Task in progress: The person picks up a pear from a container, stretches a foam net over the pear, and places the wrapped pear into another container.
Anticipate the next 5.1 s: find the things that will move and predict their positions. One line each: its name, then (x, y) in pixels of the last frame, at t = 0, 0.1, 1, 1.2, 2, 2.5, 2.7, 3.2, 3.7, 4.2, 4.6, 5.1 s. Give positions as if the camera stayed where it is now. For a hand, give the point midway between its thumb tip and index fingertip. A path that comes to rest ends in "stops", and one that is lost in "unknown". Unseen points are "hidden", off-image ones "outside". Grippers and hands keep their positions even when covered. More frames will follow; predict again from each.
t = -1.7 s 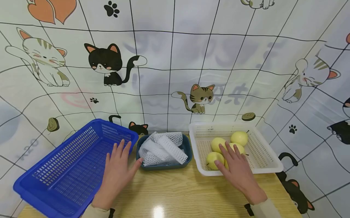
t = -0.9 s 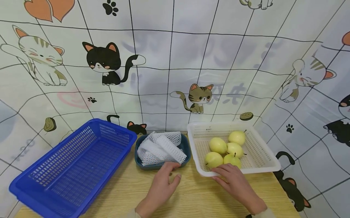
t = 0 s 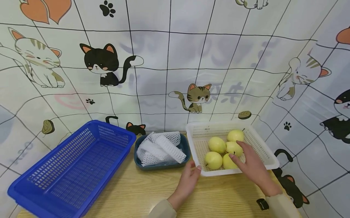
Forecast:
yellow pear: (230, 161) (230, 161) (230, 161) (230, 161) (233, 150) (237, 153) (233, 156) (198, 181) (177, 191) (169, 195) stops
left hand: (201, 164) (202, 164) (202, 162) (203, 162) (203, 161) (193, 162) (183, 162) (164, 173) (149, 180) (152, 185) (156, 188) (167, 194)
right hand: (236, 149) (237, 147) (229, 157) (229, 158) (231, 149) (236, 149) (234, 153) (199, 174) (178, 184) (169, 187) (169, 186) (173, 188)

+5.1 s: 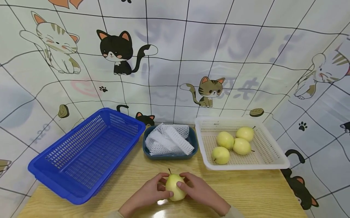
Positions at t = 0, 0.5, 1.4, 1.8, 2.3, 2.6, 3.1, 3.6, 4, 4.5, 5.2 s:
white foam net sleeve: (179, 140) (179, 140) (176, 137) (177, 137) (181, 135) (182, 140) (180, 145) (175, 143) (175, 140) (177, 143) (178, 150)
left hand: (173, 184) (172, 181) (159, 164) (157, 162) (157, 159) (168, 157) (182, 160) (176, 155) (174, 150) (176, 150) (168, 143)
right hand: (180, 179) (182, 182) (182, 142) (186, 142) (187, 139) (186, 143) (185, 144) (191, 141) (183, 148) (186, 147) (191, 144)

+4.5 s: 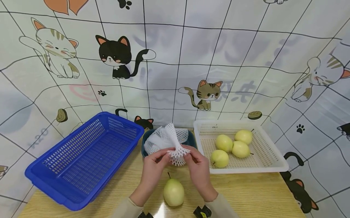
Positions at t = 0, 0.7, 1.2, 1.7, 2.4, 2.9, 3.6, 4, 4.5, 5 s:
white foam net sleeve: (176, 146) (176, 153) (175, 155) (170, 165) (168, 167) (169, 170) (170, 173) (172, 179) stops
left hand: (174, 153) (167, 146) (164, 143) (162, 171) (160, 173) (162, 178) (164, 184) (170, 191) (174, 189) (173, 186)
right hand: (185, 150) (189, 147) (192, 148) (185, 169) (179, 172) (181, 176) (179, 194) (179, 194) (179, 190) (179, 186)

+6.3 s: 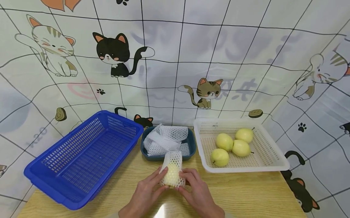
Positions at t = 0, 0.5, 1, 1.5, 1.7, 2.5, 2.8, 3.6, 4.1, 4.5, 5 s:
yellow pear: (172, 175) (172, 173) (170, 173) (170, 169) (171, 169) (168, 171) (165, 169) (165, 165) (165, 164) (169, 166) (176, 164)
white foam net sleeve: (172, 170) (173, 171) (171, 171) (170, 166) (171, 166) (167, 169) (162, 167) (165, 168) (165, 167) (169, 168) (176, 165)
left hand: (170, 178) (168, 176) (168, 174) (167, 170) (168, 171) (159, 165) (159, 162) (159, 157) (162, 156) (168, 157) (168, 159)
right hand: (180, 183) (182, 184) (181, 180) (187, 164) (182, 165) (175, 166) (173, 170) (171, 184) (182, 158) (180, 154) (184, 154)

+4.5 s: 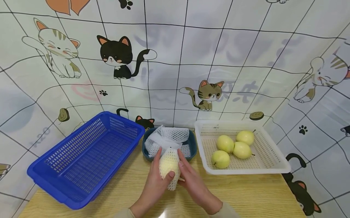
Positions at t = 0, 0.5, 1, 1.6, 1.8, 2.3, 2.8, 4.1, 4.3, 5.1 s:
yellow pear: (170, 167) (177, 165) (181, 162) (178, 164) (173, 166) (166, 168) (148, 160) (120, 140) (120, 140) (120, 143)
white foam net sleeve: (170, 168) (177, 165) (182, 162) (178, 165) (173, 168) (166, 169) (147, 162) (123, 140) (124, 141) (123, 143)
left hand: (169, 158) (169, 160) (174, 177) (161, 155) (163, 155) (167, 158) (152, 151) (126, 138) (125, 138) (135, 123)
right hand: (181, 155) (185, 155) (188, 153) (185, 155) (185, 155) (187, 153) (193, 153) (189, 161) (189, 162) (198, 163)

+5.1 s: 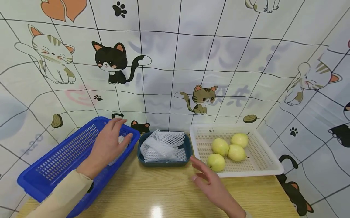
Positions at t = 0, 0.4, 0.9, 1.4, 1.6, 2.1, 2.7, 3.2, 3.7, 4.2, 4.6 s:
left hand: (130, 127) (174, 147) (199, 161) (204, 162) (204, 163) (203, 164) (203, 164) (203, 164) (204, 164) (203, 164) (201, 162)
right hand: (194, 166) (212, 161) (226, 152) (234, 139) (229, 135) (218, 134) (216, 143) (214, 148) (214, 144) (216, 139) (215, 141)

